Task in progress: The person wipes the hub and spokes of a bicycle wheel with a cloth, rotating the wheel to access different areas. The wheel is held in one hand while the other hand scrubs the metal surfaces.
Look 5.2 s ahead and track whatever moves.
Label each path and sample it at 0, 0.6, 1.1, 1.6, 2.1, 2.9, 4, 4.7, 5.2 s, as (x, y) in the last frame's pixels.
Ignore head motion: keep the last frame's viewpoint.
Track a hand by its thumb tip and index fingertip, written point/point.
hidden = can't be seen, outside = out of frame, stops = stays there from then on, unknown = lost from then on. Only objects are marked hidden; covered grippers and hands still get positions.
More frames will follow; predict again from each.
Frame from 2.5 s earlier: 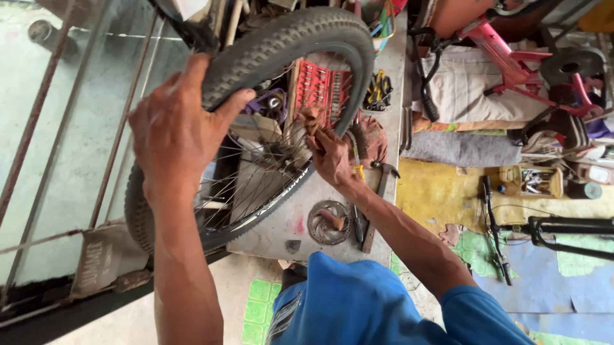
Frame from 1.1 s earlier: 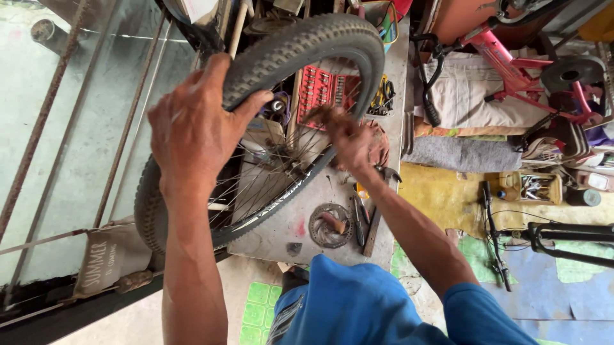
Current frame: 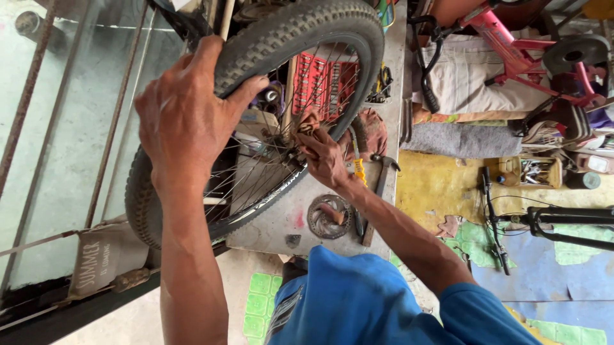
small reddish-brown cloth rag: (307, 125) (311, 142) (309, 142) (309, 138) (350, 98) (310, 135) (331, 133) (301, 143) (325, 107)
left hand: (263, 81)/(219, 50) (260, 78)/(215, 40) (259, 72)/(214, 35) (261, 88)/(216, 50) (253, 102)/(206, 62) (247, 83)/(205, 51) (249, 84)/(203, 54) (245, 82)/(198, 50) (251, 85)/(200, 51)
right hand: (306, 146)/(297, 136) (310, 148)/(308, 154) (300, 142)/(302, 141) (311, 140)/(306, 137) (354, 96)/(350, 96) (308, 138)/(309, 142) (326, 132)/(329, 117) (298, 149)/(297, 146) (322, 126)/(323, 133)

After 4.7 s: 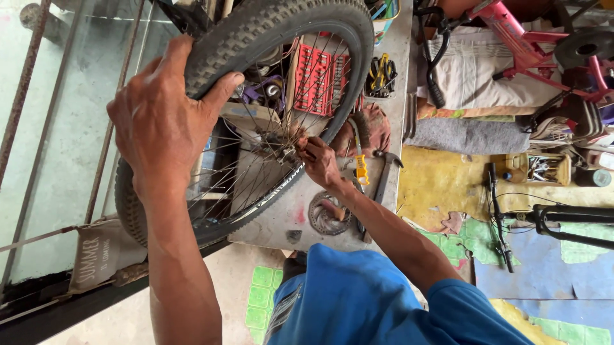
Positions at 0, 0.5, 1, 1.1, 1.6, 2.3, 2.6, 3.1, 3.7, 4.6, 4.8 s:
bicycle wheel with knobby black tire: (267, 141) (268, 143) (263, 144) (264, 143) (266, 144) (276, 143) (277, 142) (276, 141) (288, 138) (248, 136) (239, 133)
small reddish-brown cloth rag: (300, 140) (325, 104) (303, 115) (312, 103) (308, 125) (316, 140) (297, 159) (307, 132) (336, 165) (354, 191) (348, 192)
left hand: (238, 80)/(189, 47) (244, 83)/(191, 48) (241, 85)/(194, 52) (241, 83)/(196, 55) (250, 80)/(202, 49) (277, 105)/(233, 64) (288, 98)/(238, 60) (285, 90)/(238, 54) (311, 92)/(263, 49) (186, 66)/(147, 34) (166, 53)/(136, 34)
right hand: (297, 146)/(296, 143) (321, 122)/(323, 129) (316, 127)/(309, 129) (326, 112)/(317, 112) (312, 131)/(303, 128) (331, 151)/(317, 150) (302, 178)/(294, 174) (314, 148)/(306, 140) (341, 164)/(336, 165) (358, 185)/(357, 177) (351, 189)/(348, 179)

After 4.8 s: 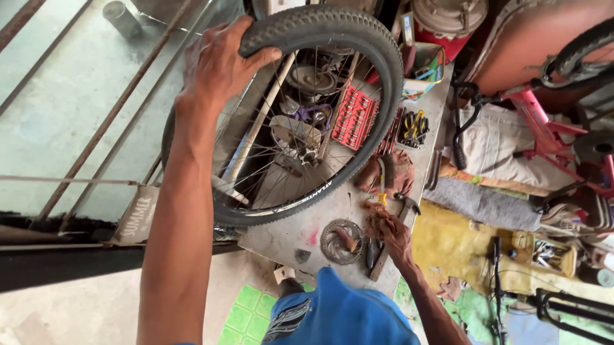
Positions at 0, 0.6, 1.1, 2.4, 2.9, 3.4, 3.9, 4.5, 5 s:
bicycle wheel with knobby black tire: (291, 142) (284, 134) stops
small reddish-brown cloth rag: (375, 218) (357, 205) (330, 191) (307, 177) (307, 174) (301, 150) (306, 152) stops
left hand: (275, 59)/(253, 40) (276, 54)/(240, 7) (293, 188)/(294, 190) (287, 171)/(288, 165) (290, 167)/(291, 163) (286, 155)/(284, 152) (288, 153)/(287, 155) (288, 160)/(285, 164) (296, 161)/(291, 159)
right hand: (380, 216)/(377, 208) (375, 207)/(366, 207) (380, 180)/(368, 187) (318, 156)/(322, 162) (314, 158)/(315, 161) (307, 129)/(308, 130) (313, 133)/(316, 136) stops

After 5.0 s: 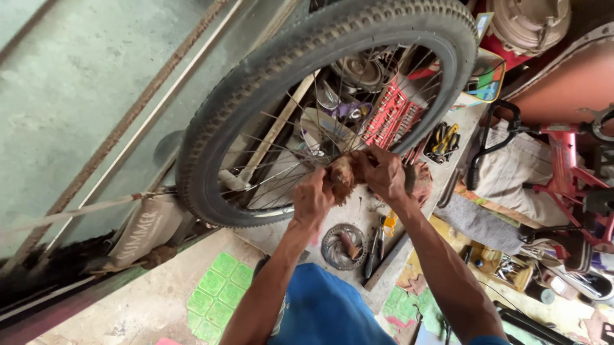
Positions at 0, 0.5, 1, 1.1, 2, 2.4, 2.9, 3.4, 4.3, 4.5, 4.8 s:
small reddish-brown cloth rag: (343, 175) (349, 176) (340, 175) (339, 177) (340, 175) (347, 177) (336, 192) (333, 187) (345, 175) stops
left hand: (333, 178)/(326, 174) (336, 161)/(335, 165) (337, 185)/(326, 179) (332, 180)/(323, 178) (323, 172)/(320, 174) (334, 161)/(332, 164) (317, 180)/(316, 181) (323, 165)/(320, 165) stops
right hand: (358, 152)/(361, 152) (355, 169)/(351, 168) (349, 150)/(351, 154) (352, 151)/(353, 156) (354, 152)/(355, 154) (361, 161)/(357, 165) (352, 180)/(351, 184) (341, 174)/(342, 177) (367, 149)/(366, 151) (357, 155)/(355, 159) (365, 153)/(361, 153)

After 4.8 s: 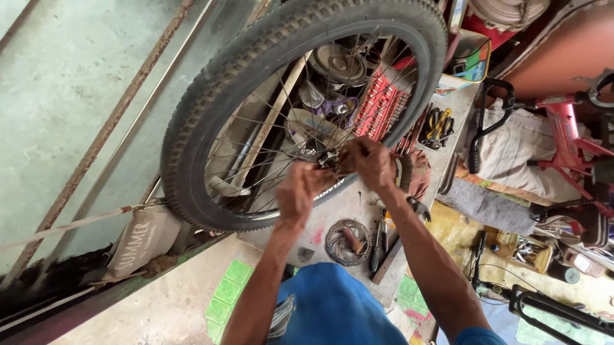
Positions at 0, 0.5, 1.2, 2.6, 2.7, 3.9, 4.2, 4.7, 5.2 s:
bicycle wheel with knobby black tire: (311, 136) (311, 136) (311, 136) (311, 136) (311, 136) (311, 136) (326, 155) (351, 166) (477, 232)
small reddish-brown cloth rag: (332, 172) (327, 190) (325, 182) (342, 181) (341, 180) (364, 176) (373, 243) (386, 249) (394, 244)
left hand: (309, 162)/(309, 159) (308, 179)/(305, 178) (315, 160)/(311, 156) (333, 172)/(331, 167) (332, 167)/(329, 165) (323, 179)/(320, 177) (259, 91)/(232, 82) (354, 99)/(306, 86) (510, 264)/(489, 222)
right hand: (350, 145)/(347, 146) (341, 175)/(339, 173) (335, 168)/(328, 173) (334, 146)/(336, 141) (337, 146)/(334, 141) (391, 157)/(391, 157) (368, 220)/(364, 225) (401, 243)/(392, 245) (407, 241)/(399, 237)

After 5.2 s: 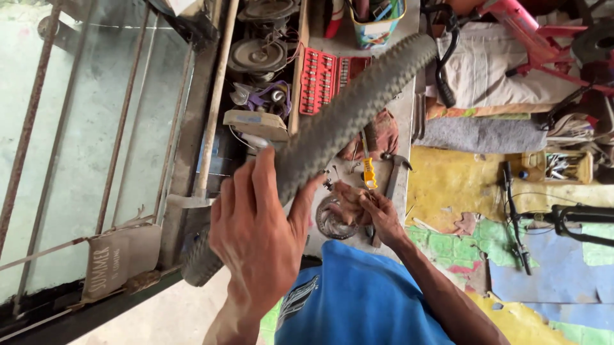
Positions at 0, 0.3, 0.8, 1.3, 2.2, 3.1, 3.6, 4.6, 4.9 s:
bicycle wheel with knobby black tire: (305, 158) (326, 181) (328, 180) (311, 150) (298, 141) (286, 144) (282, 142) (286, 142) (290, 141)
small reddish-brown cloth rag: (350, 201) (352, 207) (351, 198) (333, 158) (326, 148) (325, 138) (316, 141) (333, 169) (325, 144)
left hand: (322, 175)/(269, 144) (334, 219)/(282, 185) (333, 226)/(279, 193) (311, 156)/(260, 132) (297, 115)/(245, 93) (289, 106)/(232, 97) (284, 102)/(231, 86) (292, 105)/(235, 90) (308, 120)/(252, 108)
right hand: (360, 195)/(355, 193) (356, 189)/(351, 195) (349, 188)/(349, 191) (330, 161)/(327, 152) (328, 141)/(329, 147) (323, 146)/(317, 144) (309, 151)/(305, 143) (345, 164)/(334, 165) (319, 168)/(314, 153)

